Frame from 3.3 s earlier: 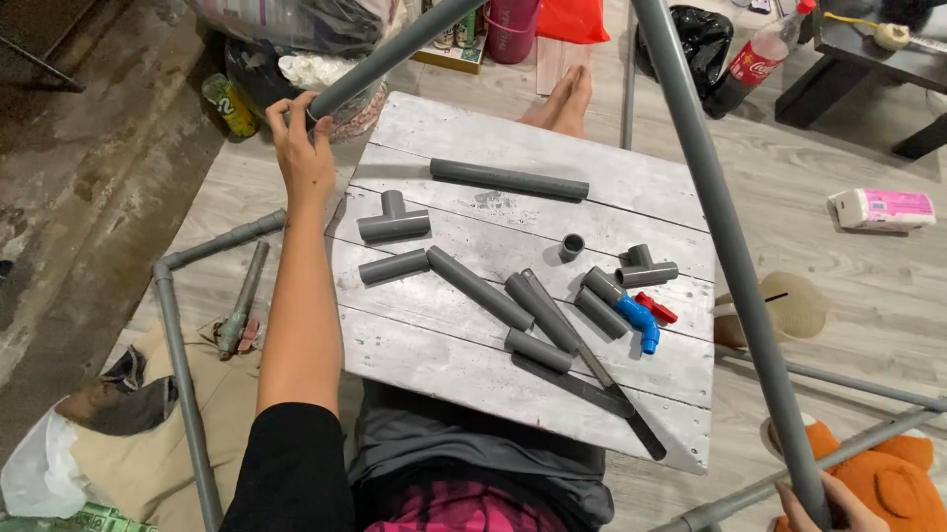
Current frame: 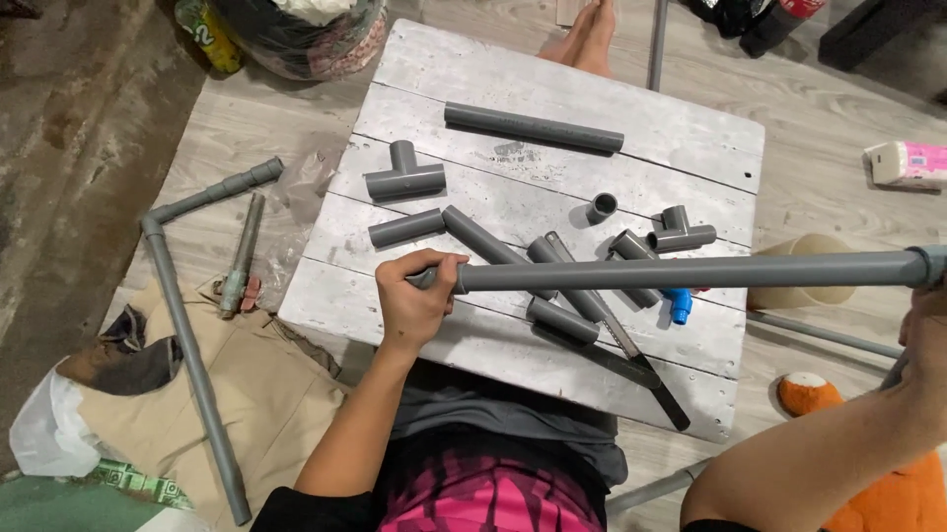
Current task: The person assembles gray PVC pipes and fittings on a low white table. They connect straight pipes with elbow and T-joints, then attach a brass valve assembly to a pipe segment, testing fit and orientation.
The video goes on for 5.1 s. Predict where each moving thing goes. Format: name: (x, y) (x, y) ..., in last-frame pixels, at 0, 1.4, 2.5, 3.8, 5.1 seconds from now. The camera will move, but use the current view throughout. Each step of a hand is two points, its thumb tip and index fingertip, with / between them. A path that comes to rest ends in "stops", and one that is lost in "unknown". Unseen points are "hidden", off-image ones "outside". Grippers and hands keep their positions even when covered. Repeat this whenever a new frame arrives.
long gray PVC pipe: (903, 366) (771, 378) (817, 377) (883, 391) (903, 429)
medium-length gray PVC pipe: (688, 273) (598, 203) (682, 201) (736, 221) (765, 250)
gray PVC elbow fitting: (929, 266) (791, 167) (867, 180) outside hidden
gray PVC T-joint: (436, 278) (405, 247) (490, 236) (505, 252) (513, 269)
short gray PVC pipe: (570, 288) (568, 270) (490, 325) (499, 331) (500, 336)
left hand: (455, 253)/(466, 265) (403, 219)/(420, 228) (494, 198)/(510, 212) (507, 216)/(527, 234) (539, 242)/(556, 246)
right hand: outside/(932, 257) (581, 301)/(581, 265) (481, 337)/(472, 315) (485, 331)/(483, 321) (479, 336)/(484, 365)

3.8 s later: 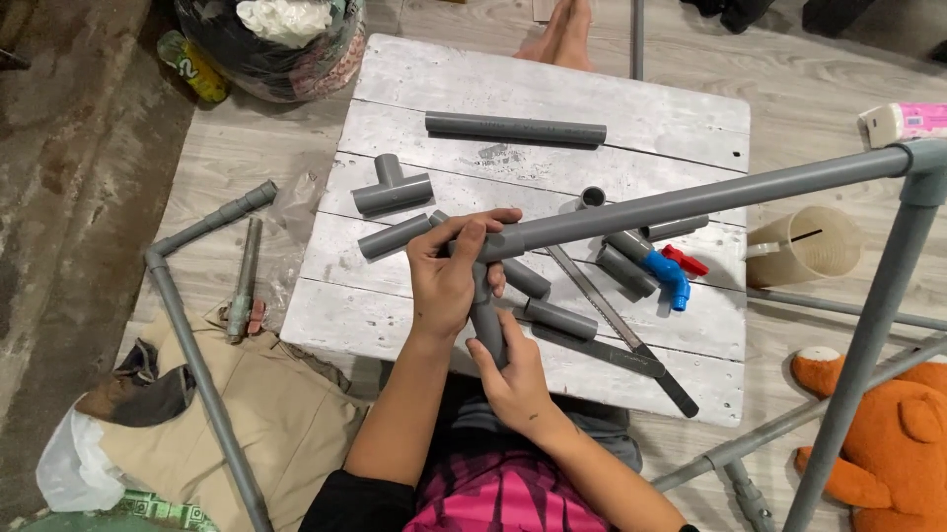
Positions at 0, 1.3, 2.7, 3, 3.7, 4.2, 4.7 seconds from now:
long gray PVC pipe: (863, 355) (885, 390) (844, 385) (847, 382) (805, 349) (840, 282) (836, 226)
medium-length gray PVC pipe: (703, 199) (734, 225) (692, 228) (692, 221) (622, 177) (532, 85) outside
gray PVC elbow fitting: (926, 163) hidden (883, 198) (892, 191) (828, 136) outside hidden
gray PVC T-joint: (481, 254) (490, 270) (494, 275) (487, 266) (426, 245) (339, 203) (265, 115)
short gray PVC pipe: (488, 332) (490, 338) (498, 338) (491, 358) (443, 334) (386, 294) (320, 211)
left hand: (479, 219)/(501, 234) (513, 241)/(531, 243) (519, 239)/(543, 248) (510, 242)/(522, 250) (435, 215)/(448, 219) (340, 205)/(310, 167) (337, 212)/(353, 236)
right hand: (474, 334)/(471, 324) (469, 339)/(477, 368) (466, 344)/(501, 385) (520, 394)/(508, 332) (754, 440)/(759, 464) (837, 385)/(858, 412) (821, 335)/(847, 347)

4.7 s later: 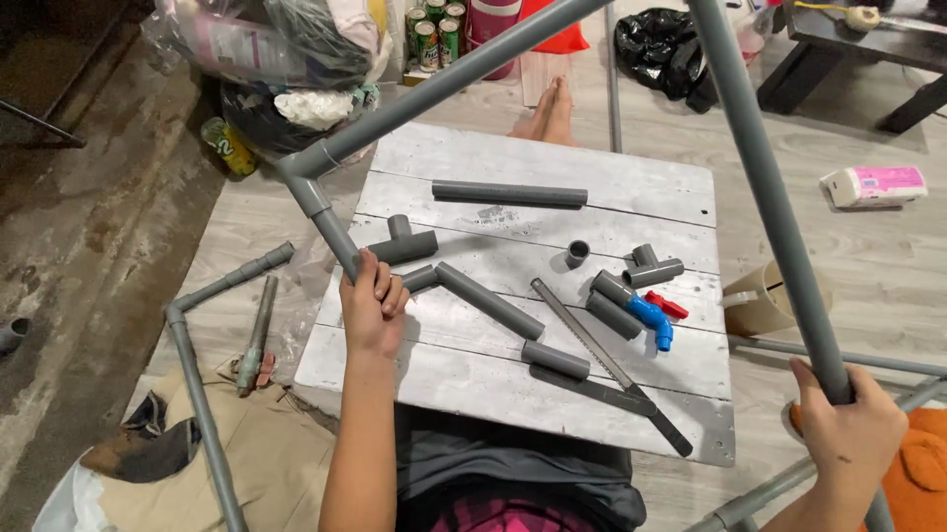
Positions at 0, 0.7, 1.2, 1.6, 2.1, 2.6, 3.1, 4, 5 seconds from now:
long gray PVC pipe: (792, 259) (803, 234) (818, 171) (905, 173) (798, 213) (800, 199) (866, 224) (847, 256) (772, 316)
medium-length gray PVC pipe: (466, 69) (417, 74) (356, 62) hidden hidden hidden outside (497, 25) (399, 171)
gray PVC elbow fitting: hidden hidden hidden hidden outside outside outside outside (591, 28)
gray PVC T-joint: (303, 173) (276, 187) (237, 197) hidden hidden hidden hidden (310, 115) (245, 293)
short gray PVC pipe: (345, 251) (320, 259) (314, 277) hidden hidden hidden hidden (357, 222) (313, 369)
left hand: (359, 252)/(371, 274) (345, 263)/(348, 265) (359, 295)/(347, 277) (380, 313)/(384, 296) (375, 317)/(380, 310) (371, 309)/(375, 302) (337, 281)/(352, 252) (296, 273)/(334, 212) (233, 294)/(261, 284)
right hand: (804, 365)/(829, 376) (831, 307)/(872, 321) (826, 219)/(867, 261) (868, 226)/(882, 271) (774, 276)/(791, 309) (774, 291)/(792, 320) (839, 301)/(863, 317) (862, 359)/(887, 353) (812, 410)/(813, 399)

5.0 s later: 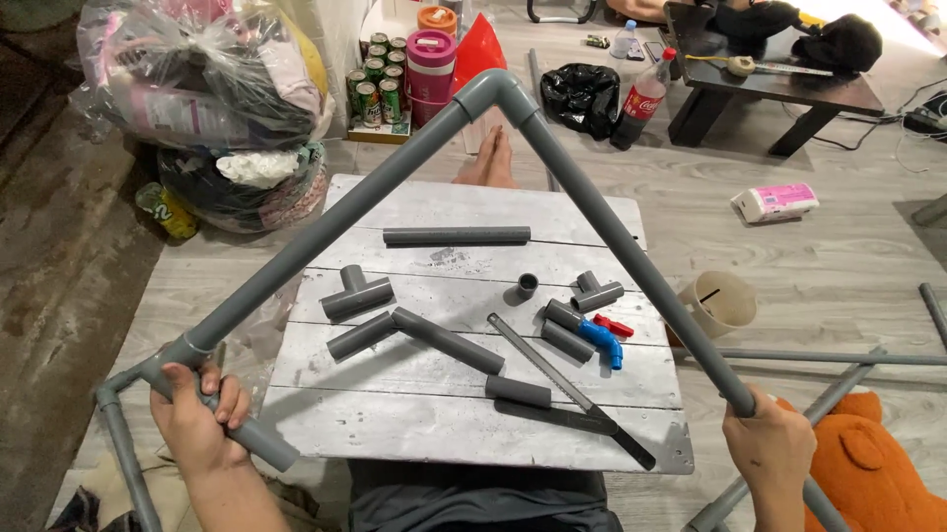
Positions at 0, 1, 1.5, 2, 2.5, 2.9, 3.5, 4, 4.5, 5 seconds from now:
long gray PVC pipe: (681, 325) (667, 312) (665, 328) (684, 342) (809, 466) (813, 480) (750, 427) stops
medium-length gray PVC pipe: (333, 226) (307, 237) (335, 240) (279, 218) (278, 222) (330, 240) (436, 223) (555, 216) (389, 231) (225, 272)
gray PVC elbow fitting: (496, 89) (500, 87) (499, 109) (415, 60) (432, 75) (489, 103) (650, 97) (512, 104) (330, 112) (78, 124)
gray PVC T-joint: (175, 365) (147, 375) (177, 375) (164, 384) (156, 391) (183, 385) (268, 369) (382, 363) (383, 425) (405, 430)
short gray PVC pipe: (254, 436) (244, 431) (259, 438) (263, 436) (259, 444) (271, 443) (339, 438) (440, 432) (457, 431) (472, 432)
left hand: (161, 367)/(193, 352) (133, 377)/(145, 347) (164, 383)/(185, 360) (152, 387)/(174, 366) (136, 409)/(177, 384) (170, 395)/(197, 357) (246, 378)/(280, 349) (360, 370)/(402, 372) (339, 429)/(382, 363) (387, 404)/(387, 399)
right hand: (742, 407)/(741, 397) (708, 429)/(691, 423) (718, 421)/(706, 402) (749, 416)/(744, 405) (810, 440)/(835, 433) (777, 498)/(819, 510) (654, 395)/(654, 372) (439, 451)/(441, 419) (481, 440)/(460, 409) (479, 443)/(491, 427)

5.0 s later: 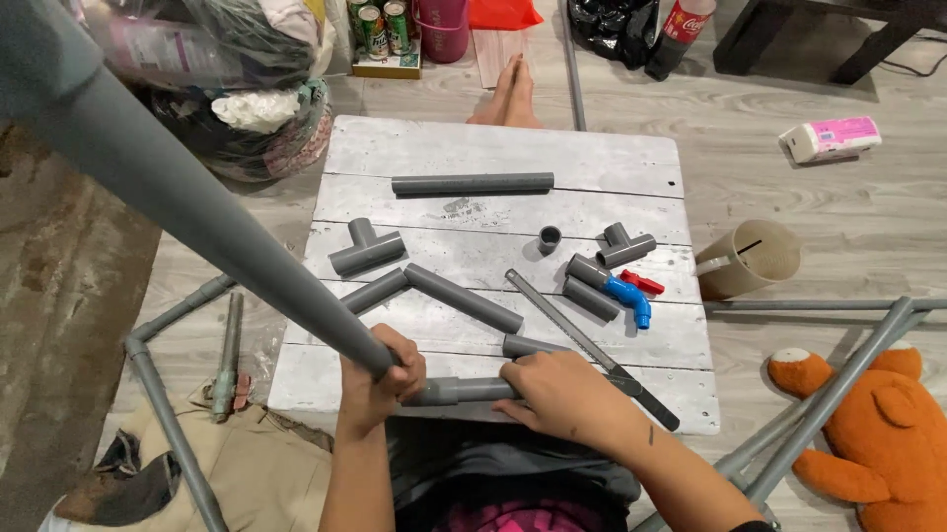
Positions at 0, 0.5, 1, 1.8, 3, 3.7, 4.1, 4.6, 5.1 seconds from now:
medium-length gray PVC pipe: (222, 229) (196, 222) (256, 158) (265, 171) (307, 119) (335, 206) (326, 190) (331, 198) (330, 188)
gray PVC elbow fitting: (30, 59) hidden hidden hidden hidden (150, 132) (144, 70) (154, 101) (154, 72)
gray PVC T-joint: (422, 390) (427, 361) (424, 346) (431, 358) (435, 265) (520, 267) (500, 289) (508, 281) (498, 304)
short gray PVC pipe: (491, 389) (482, 345) (481, 324) (486, 327) (489, 280) (491, 291) stops
left hand: (402, 365)/(403, 359) (410, 363)/(419, 344) (388, 287)/(402, 296) (376, 261)/(394, 274) (360, 167)/(382, 175) (358, 188)/(387, 209) (362, 185)/(366, 218) (363, 187)/(364, 220) (371, 185)/(365, 215)
right hand: (499, 401)/(511, 385) (526, 340)/(532, 330) (497, 287)/(515, 295) (504, 296)/(518, 300) (490, 289)/(492, 263) (506, 252)/(497, 238) (471, 300)/(467, 271) (482, 290)/(466, 254) (470, 309)/(472, 312)

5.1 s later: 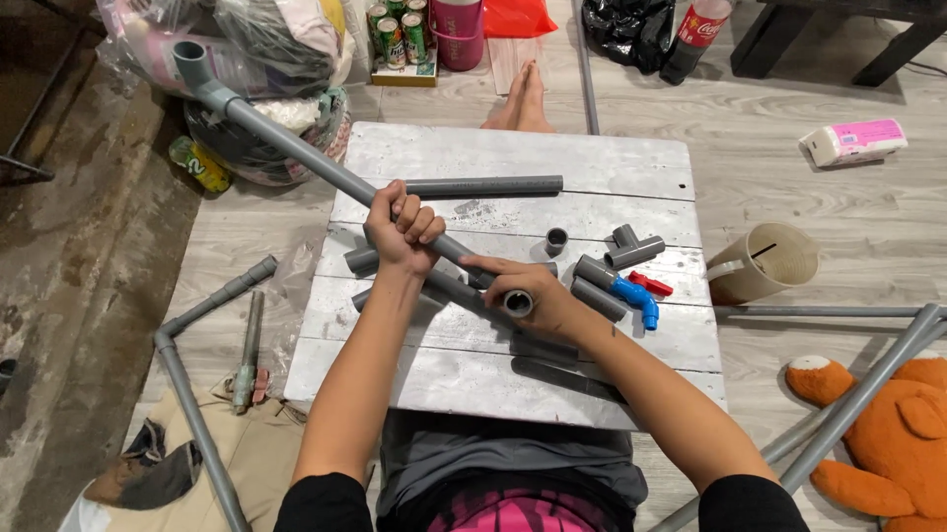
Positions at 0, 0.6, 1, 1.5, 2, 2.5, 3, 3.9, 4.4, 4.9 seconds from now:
medium-length gray PVC pipe: (355, 188) (349, 190) (308, 191) (342, 188) (369, 194) (385, 203) (428, 226) (575, 225) (565, 224) (561, 217)
gray PVC elbow fitting: (198, 80) (199, 97) (116, 100) (175, 78) (212, 79) (214, 98) (238, 167) (428, 216) (414, 217) (408, 206)
gray PVC T-joint: (512, 297) (502, 301) (531, 270) (522, 269) (511, 250) (494, 254) stops
left hand: (394, 184)/(388, 213) (387, 182)/(384, 212) (338, 177)/(344, 210) (376, 184)/(379, 216) (403, 189)/(403, 221) (430, 199)/(426, 232) (475, 223)/(486, 235) (467, 214)/(451, 197) (437, 197)/(437, 206) (417, 182)/(427, 198)
right hand: (486, 304)/(489, 307) (486, 292)/(493, 297) (507, 279)/(516, 288) (504, 278)/(514, 245) (517, 265)/(508, 231) (533, 238)/(510, 237) (538, 277)/(538, 256) (682, 248)/(678, 238) (677, 235)/(674, 232) (663, 225)/(667, 225)

